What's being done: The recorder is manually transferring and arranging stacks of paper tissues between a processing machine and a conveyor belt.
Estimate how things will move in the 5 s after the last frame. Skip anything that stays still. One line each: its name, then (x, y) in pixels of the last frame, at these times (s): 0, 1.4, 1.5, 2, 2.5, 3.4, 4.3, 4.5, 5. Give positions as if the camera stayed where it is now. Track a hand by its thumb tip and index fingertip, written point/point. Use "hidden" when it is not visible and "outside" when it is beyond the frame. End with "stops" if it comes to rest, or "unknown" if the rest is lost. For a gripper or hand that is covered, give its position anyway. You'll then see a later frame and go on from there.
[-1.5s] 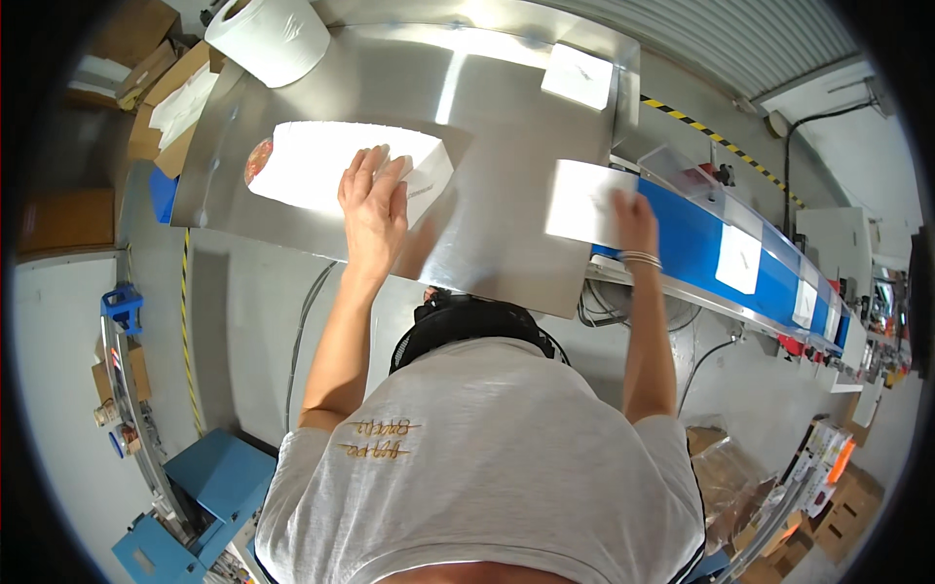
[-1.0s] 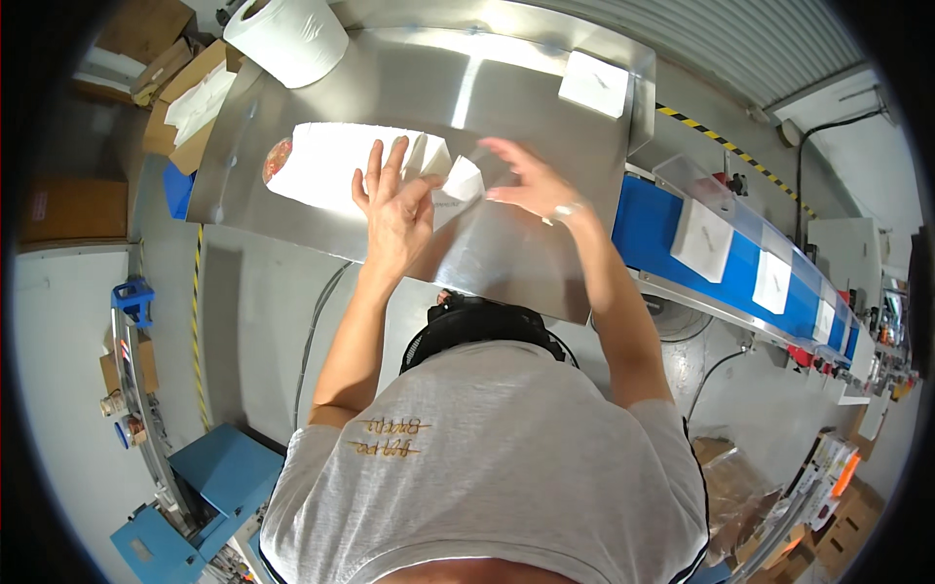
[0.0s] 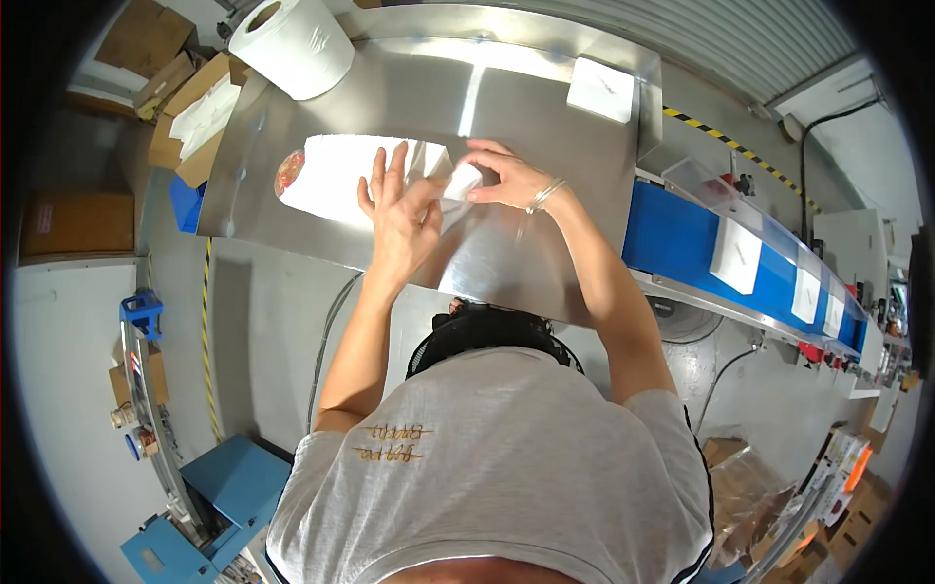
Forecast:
white tissue stack: (462, 182) (768, 272) (768, 272) (768, 272) (768, 272) hidden hidden hidden hidden
white tissue stack: hidden (621, 210) (659, 220) (743, 268) (743, 268) (743, 268) hidden hidden hidden
white tissue stack: hidden hidden hidden (425, 189) (659, 221) (843, 317) (843, 317) (843, 317) hidden
white tissue stack: hidden hidden hidden hidden hidden (627, 211) (802, 296) stops
white tissue stack: hidden hidden hidden hidden hidden hidden (554, 199) (639, 214) (692, 241)
left hand: (429, 204)/(438, 179) (391, 197)/(394, 172) (396, 196)/(400, 171) (405, 198)/(408, 162) (380, 196)/(389, 170) (368, 196)/(373, 167) (359, 188)/(361, 162) (356, 190)/(359, 165) (361, 191)/(370, 167)
right hand: (472, 192)/(462, 160) (645, 204)/(653, 210) (678, 209)/(697, 212) (454, 190)/(449, 156) (673, 213)/(698, 214) (659, 205)/(665, 206) (577, 184)/(584, 182) (660, 205)/(669, 209) (570, 171)/(582, 145)

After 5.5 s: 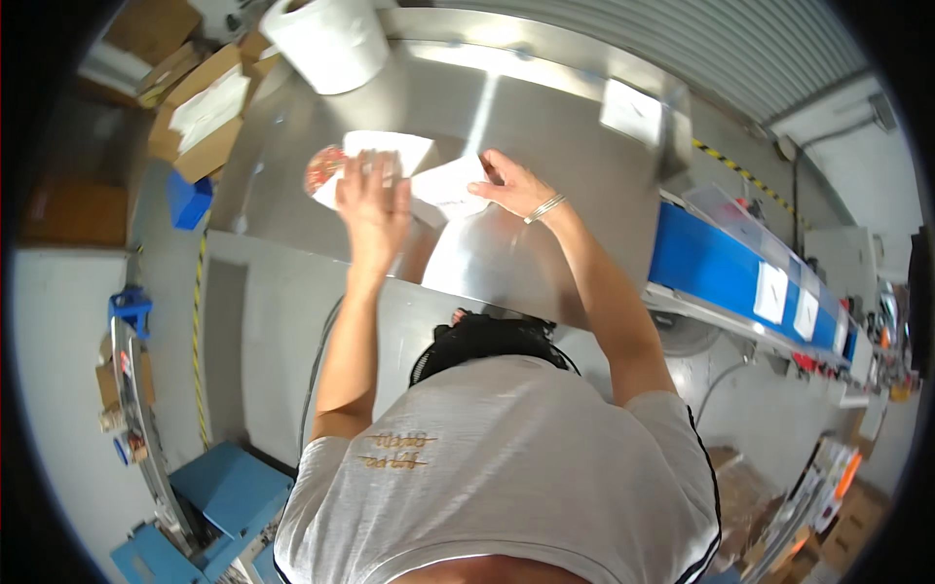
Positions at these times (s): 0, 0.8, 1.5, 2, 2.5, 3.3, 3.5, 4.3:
white tissue stack: (450, 187) (793, 302) (793, 302) (793, 302) (793, 302) hidden hidden hidden
white tissue stack: hidden (408, 189) (672, 230) (847, 339) (847, 339) (847, 339) (847, 339) hidden
white tissue stack: hidden hidden hidden (409, 174) (819, 314) stops
white tissue stack: hidden hidden hidden hidden (613, 220) (812, 308) stops
white tissue stack: hidden hidden hidden hidden hidden (660, 253) (664, 256) (680, 244)
left hand: (404, 184)/(389, 157) (394, 197)/(410, 179) (379, 191)/(385, 168) (398, 195)/(400, 169) (392, 181)/(374, 159) (552, 252)/(572, 222) (551, 251)/(570, 223) (537, 240)/(549, 209)
right hand: (471, 190)/(473, 172) (496, 191)/(494, 153) (688, 239)/(704, 223) (439, 183)/(427, 154) (565, 198)/(569, 194) (655, 248)/(667, 228) (620, 241)/(625, 217) (695, 236)/(695, 241)

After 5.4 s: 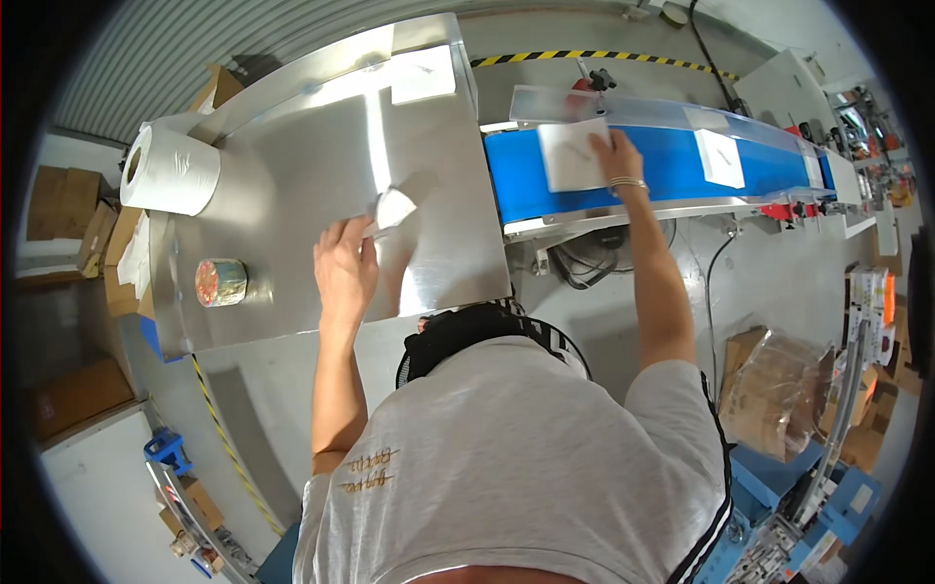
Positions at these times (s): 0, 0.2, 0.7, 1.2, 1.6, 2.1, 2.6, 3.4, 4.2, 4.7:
white tissue stack: (574, 155) (598, 153) (802, 172) (802, 172) (802, 172) (802, 172) (802, 172) hidden hidden hidden
white tissue stack: (392, 212) (462, 214) (525, 197) (639, 158) (774, 171) (774, 171) (774, 171) hidden hidden hidden
left hand: (364, 239)/(364, 218) (418, 230)/(429, 213) (491, 186)/(493, 176) (486, 205)/(486, 199) (479, 195)/(482, 190) (497, 184)/(499, 179) (503, 180)/(508, 168) (583, 506)/(595, 507) (574, 526)/(576, 519) (569, 537)/(571, 532)
right hand: (585, 139)/(601, 135) (591, 138)/(601, 126) (538, 169)/(530, 165) (669, 145)/(685, 141) (647, 268)/(658, 265) (493, 381)/(494, 383) (477, 409)/(477, 407) (434, 475)/(433, 470) (461, 491)/(458, 488) outside

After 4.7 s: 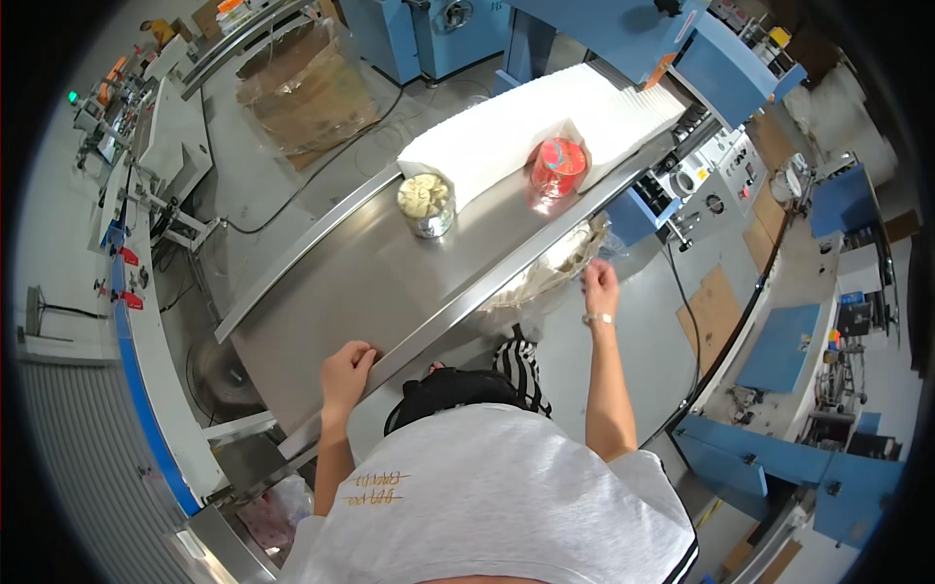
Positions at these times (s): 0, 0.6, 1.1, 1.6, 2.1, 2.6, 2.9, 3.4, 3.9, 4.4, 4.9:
can with pale gold top: (427, 203) (427, 203) (427, 203) (427, 203) (423, 207) (433, 199) (450, 253) (442, 276) stops
left hand: (375, 351)/(371, 349) (551, 192)/(544, 157) (564, 203)/(544, 169) (539, 207)/(529, 191) (447, 212)/(401, 188) (460, 215)/(414, 181) (471, 271)/(443, 222) (396, 185)/(410, 187) (417, 161)/(392, 177) (407, 165)/(395, 182) (402, 166)/(394, 179)
right hand: (586, 266)/(587, 265) (582, 177)/(577, 158) (589, 182)/(582, 158) (553, 180)/(548, 150) (435, 193)/(424, 181) (453, 177)/(435, 165) (454, 184)/(433, 169) (436, 196)/(413, 174) (549, 207)/(539, 189) (574, 208)/(562, 193) (583, 216)/(570, 202)

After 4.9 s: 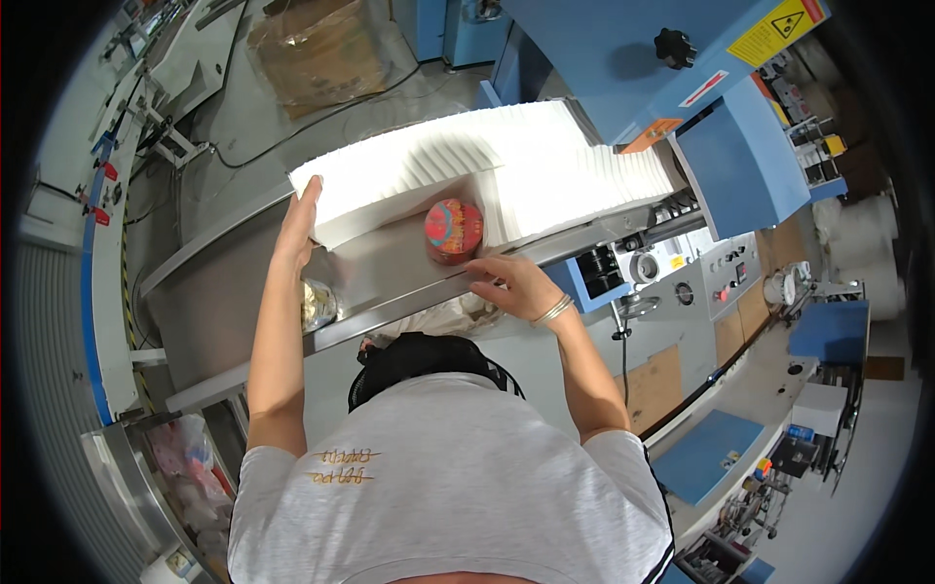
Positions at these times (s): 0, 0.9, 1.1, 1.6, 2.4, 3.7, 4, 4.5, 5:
left hand: (314, 177)/(317, 182) (278, 191)/(307, 189) (285, 196)/(306, 192) (286, 194)/(305, 195) unknown
right hand: (476, 288)/(470, 266) (467, 306)/(461, 282) (468, 308)/(462, 283) (468, 303)/(463, 281) (464, 305)/(458, 282) (519, 219)/(508, 203) (562, 137)/(558, 129) (546, 112)/(554, 111) (553, 112)/(556, 110)

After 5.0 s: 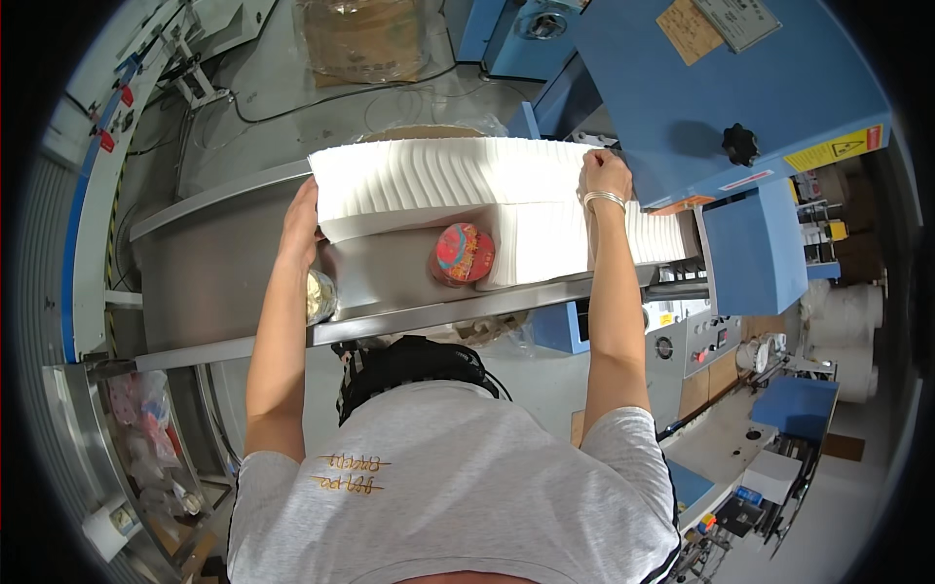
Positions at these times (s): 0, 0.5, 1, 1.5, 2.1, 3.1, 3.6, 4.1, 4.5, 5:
can with pale gold top: (318, 296) (318, 296) (318, 296) (318, 296) (318, 296) (370, 202) (522, 162) (520, 180) stops
long row of white tissues: (457, 178) (457, 179) (450, 178) (414, 181) (252, 230) (297, 222) (315, 216) (275, 236) (198, 265) (206, 274)
left hand: (317, 180)/(324, 175) (317, 180)/(324, 175) (320, 164)/(327, 176) (331, 175)/(312, 173) (189, 229)/(195, 212) (212, 232)/(212, 209) (211, 229)/(210, 211) (217, 230)/(216, 210) (154, 266)/(161, 244) (163, 271)/(173, 264)
right hand: (590, 155)/(593, 153) (578, 159)/(582, 158) (561, 152)/(577, 168) (509, 150)/(539, 163) (329, 202)/(380, 207) (351, 225)/(397, 155) (493, 158)/(512, 154) (374, 220)/(419, 240) (297, 241)/(326, 243) (305, 247)/(336, 242)

